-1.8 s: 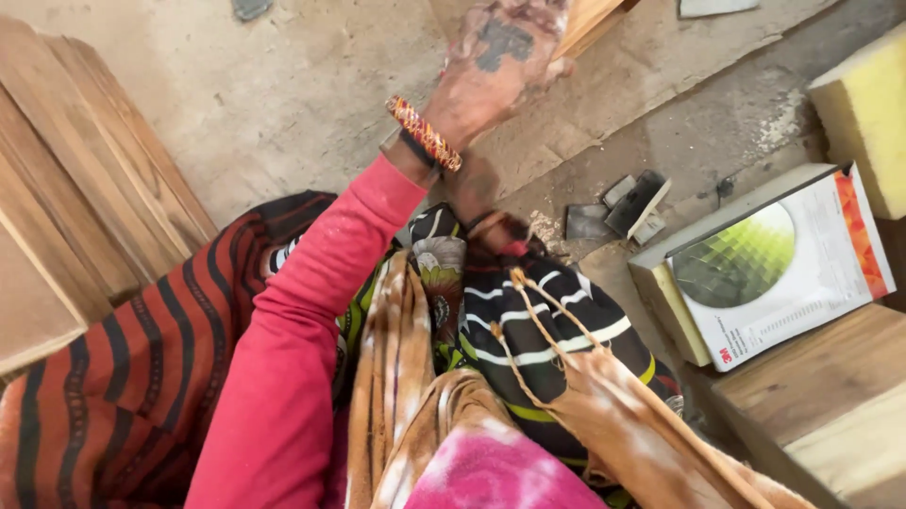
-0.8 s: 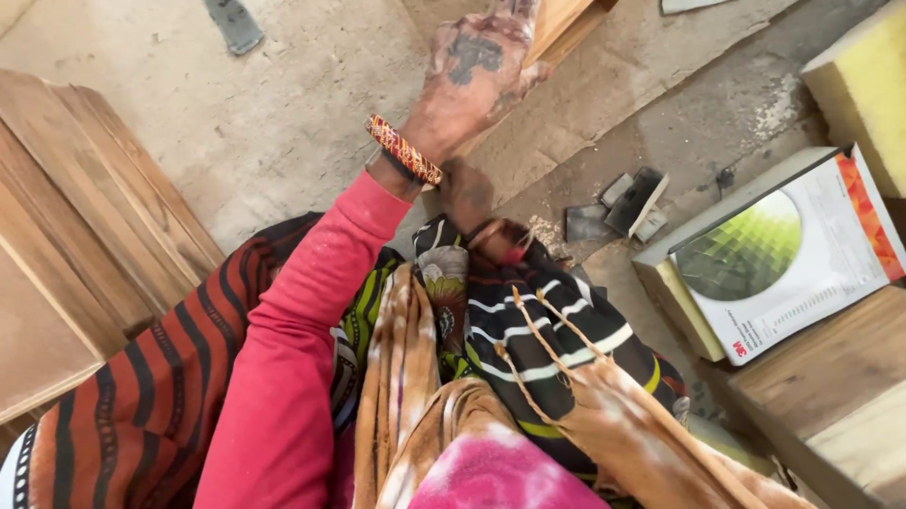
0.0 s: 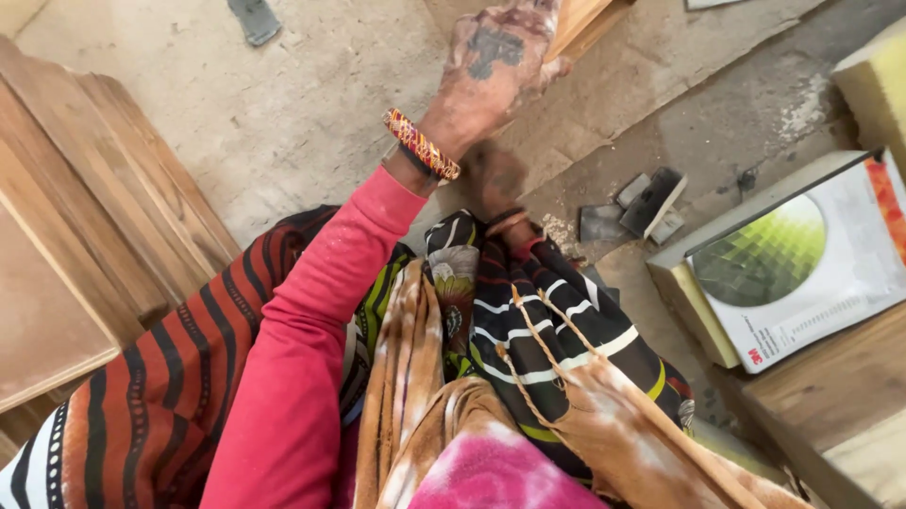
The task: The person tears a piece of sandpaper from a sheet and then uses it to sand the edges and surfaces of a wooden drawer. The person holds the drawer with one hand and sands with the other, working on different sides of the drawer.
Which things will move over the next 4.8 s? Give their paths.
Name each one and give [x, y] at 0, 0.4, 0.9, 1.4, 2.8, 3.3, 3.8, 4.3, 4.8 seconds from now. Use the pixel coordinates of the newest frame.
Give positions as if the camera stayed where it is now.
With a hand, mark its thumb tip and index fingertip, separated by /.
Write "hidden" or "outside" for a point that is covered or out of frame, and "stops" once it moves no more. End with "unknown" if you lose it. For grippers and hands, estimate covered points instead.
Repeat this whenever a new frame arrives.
shallow wooden drawer: [569, 28] [572, 38] [569, 33] [580, 2] [561, 22] outside outside outside outside
folded piece of sandpaper: hidden hidden hidden hidden [607, 20] [551, 116] outside outside [581, 48]
left hand: [570, 66]/[552, 8] [569, 70]/[555, 18] [566, 68]/[551, 7] [565, 68]/outside [547, 66]/outside [573, 13]/outside outside outside [465, 6]/outside
right hand: [451, 126]/[465, 125] [431, 145]/[448, 142] [435, 147]/[448, 144] [431, 150]/[451, 147] [582, 4]/[604, 20] [521, 93]/[538, 85] outside outside [577, 44]/[588, 20]

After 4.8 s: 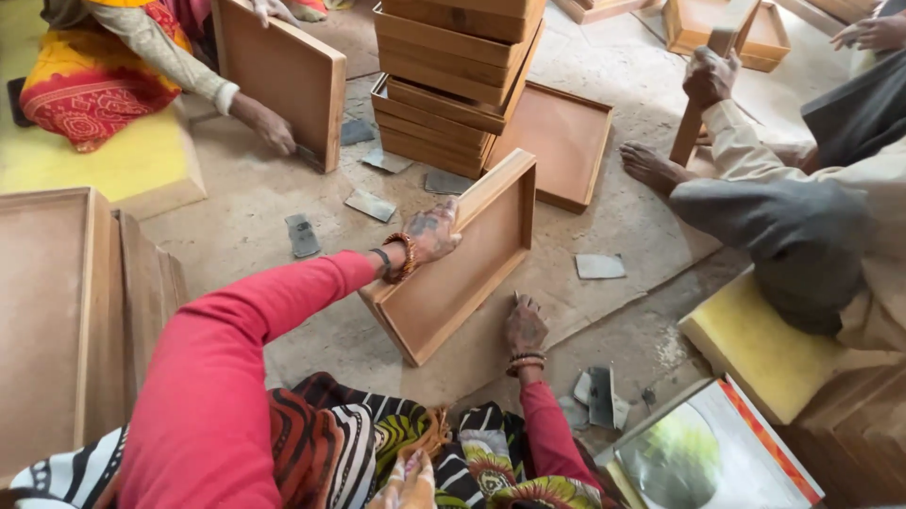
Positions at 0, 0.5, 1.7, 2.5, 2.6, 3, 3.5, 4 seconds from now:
shallow wooden drawer: [460, 257] [465, 262] [452, 291] [463, 285] [467, 284] [460, 266] [458, 260] [486, 252]
folded piece of sandpaper: [517, 298] [514, 302] [434, 358] [445, 345] [424, 367] [423, 365] [425, 362] [428, 349]
left hand: [443, 265]/[429, 238] [429, 275]/[413, 248] [459, 274]/[448, 225] [458, 273]/[453, 217] [460, 275]/[455, 217] [403, 313]/[401, 245] [398, 319]/[374, 285] [435, 317]/[397, 284]
right hand: [514, 295]/[520, 283] [513, 307]/[514, 288] [449, 370]/[437, 336] [454, 347]/[452, 315] [435, 370]/[430, 335] [434, 384]/[423, 346] [439, 381]/[427, 341] [441, 365]/[424, 328]

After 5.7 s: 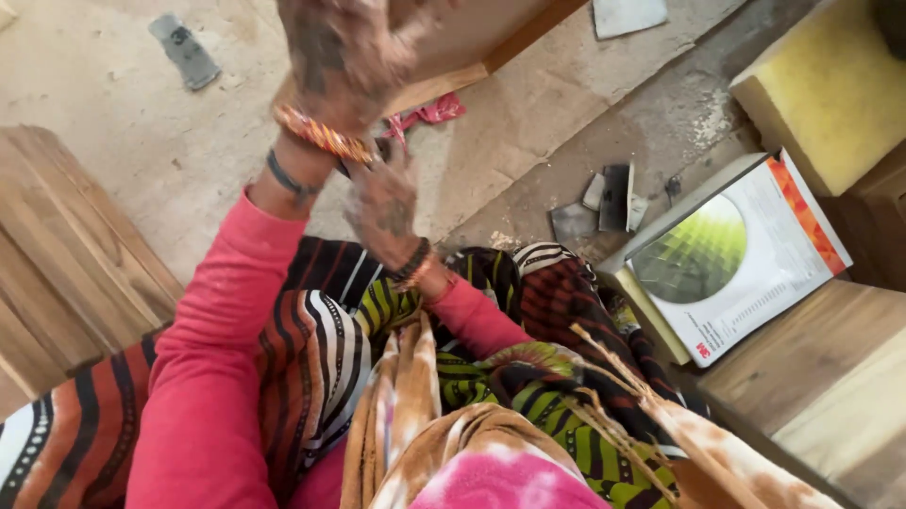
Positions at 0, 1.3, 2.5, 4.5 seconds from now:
shallow wooden drawer: hidden [435, 33] [365, 60] outside
folded piece of sandpaper: [371, 153] [362, 167] [379, 124] hidden
right hand: [366, 182]/[354, 137] [366, 179]/[356, 139] [410, 130]/[414, 76] outside

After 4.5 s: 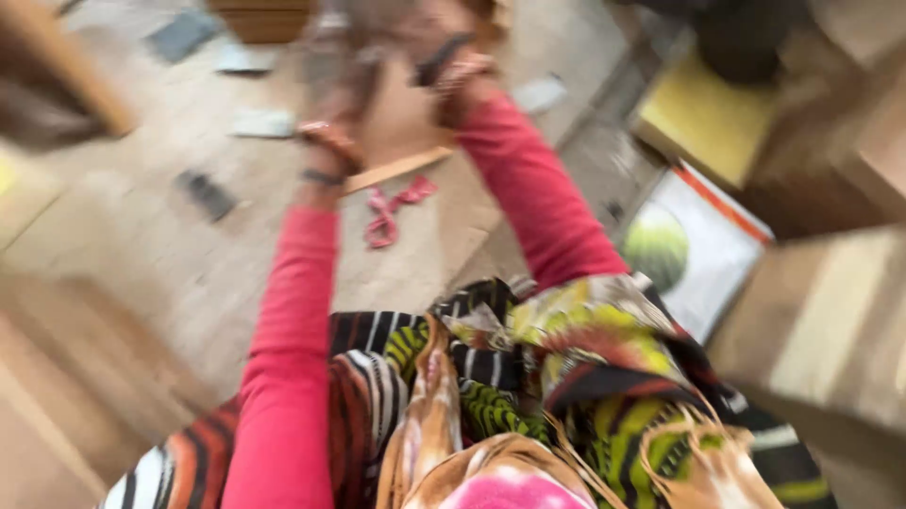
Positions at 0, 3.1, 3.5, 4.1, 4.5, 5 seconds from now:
shallow wooden drawer: [399, 113] hidden [432, 50] [421, 60] [399, 110] [420, 113]
folded piece of sandpaper: hidden hidden outside outside [468, 193] [472, 152]
left hand: [379, 40]/[336, 9] [627, 498]/[661, 482] [397, 132]/[363, 102] [376, 71]/[328, 6] [383, 111]/[330, 34] [409, 96]/[370, 23]

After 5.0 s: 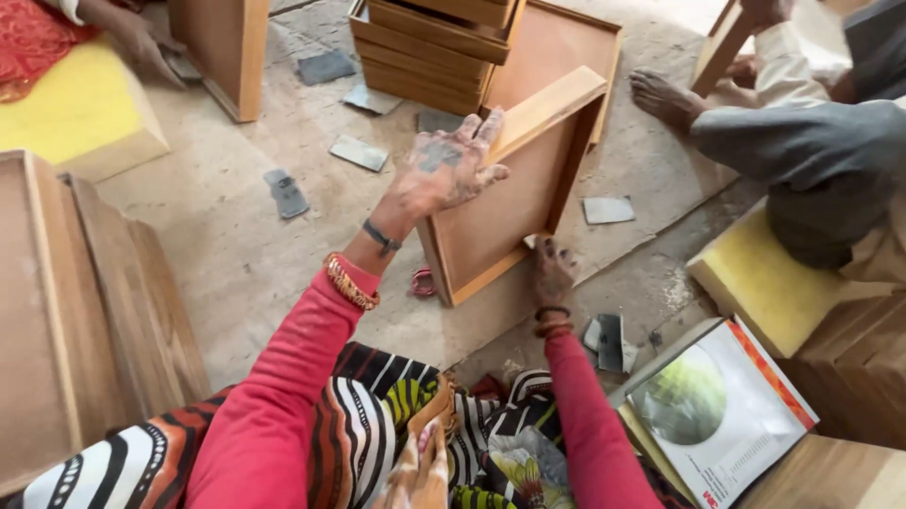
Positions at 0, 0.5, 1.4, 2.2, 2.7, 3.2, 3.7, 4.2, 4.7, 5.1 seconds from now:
shallow wooden drawer: [510, 191] [514, 186] [509, 185] [506, 181] [515, 182] [505, 180] [517, 183] [516, 182] [519, 179] [528, 183]
folded piece of sandpaper: [534, 240] [536, 241] [523, 252] [533, 244] [511, 264] [468, 301] [456, 306] [471, 296] [506, 266] [535, 247]
left hand: [506, 174]/[495, 108] [513, 168]/[503, 106] [491, 182]/[485, 117] [474, 180]/[478, 104] [477, 190]/[482, 116] [470, 184]/[476, 112] [478, 190]/[486, 118] [496, 187]/[484, 116] [506, 173]/[492, 108] [507, 189]/[497, 126]
right hand: [542, 256]/[539, 225] [546, 240]/[535, 211] [534, 263]/[525, 234] [546, 261]/[539, 226] [524, 281]/[524, 250] [483, 310]/[478, 281] [475, 323]/[461, 294] [487, 310]/[479, 278] [516, 280]/[511, 250] [548, 260]/[535, 237]

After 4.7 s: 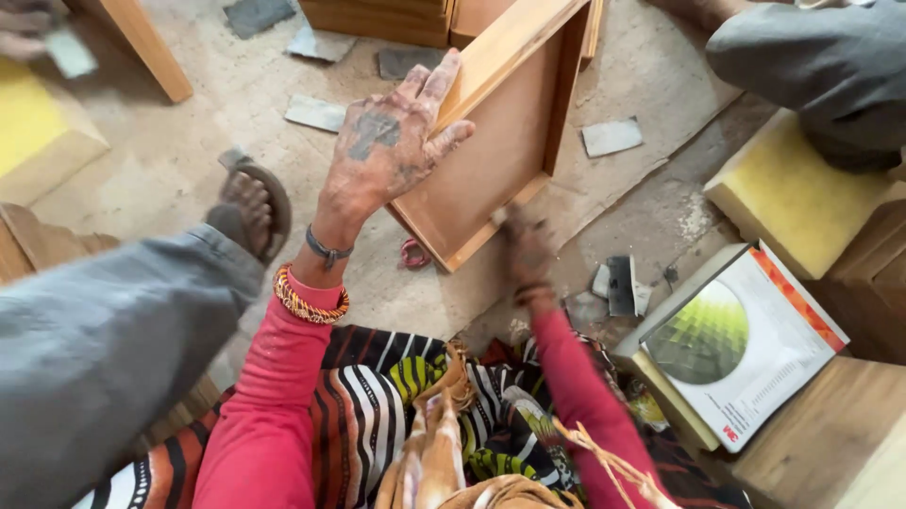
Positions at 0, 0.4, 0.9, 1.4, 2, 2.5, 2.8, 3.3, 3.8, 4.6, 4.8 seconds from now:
shallow wooden drawer: [495, 130] [506, 133] [507, 132] [500, 134] [509, 132] [508, 126] [510, 136] [519, 145] [546, 132] [537, 133] [534, 136]
folded piece of sandpaper: [501, 215] [531, 188] [498, 223] [459, 258] [494, 229] [508, 209] [467, 249] [469, 265] [462, 264] [489, 236] [496, 230]
left hand: [477, 125]/[450, 42] [481, 145]/[460, 65] [484, 140]/[460, 58] [487, 129]/[463, 50] [482, 133]/[465, 53] [504, 121]/[485, 48] [505, 131]/[485, 56] [510, 144]/[491, 64] [524, 174]/[506, 95] [515, 176]/[503, 101] [514, 172]/[496, 98]
right hand: [514, 229]/[504, 196] [547, 201]/[530, 177] [516, 232]/[506, 200] [477, 269]/[468, 234] [503, 251]/[494, 209] [515, 228]/[506, 185] [458, 280]/[468, 233] [459, 255]/[476, 249] [448, 256]/[467, 259] [473, 231]/[487, 233] [479, 222]/[497, 227]

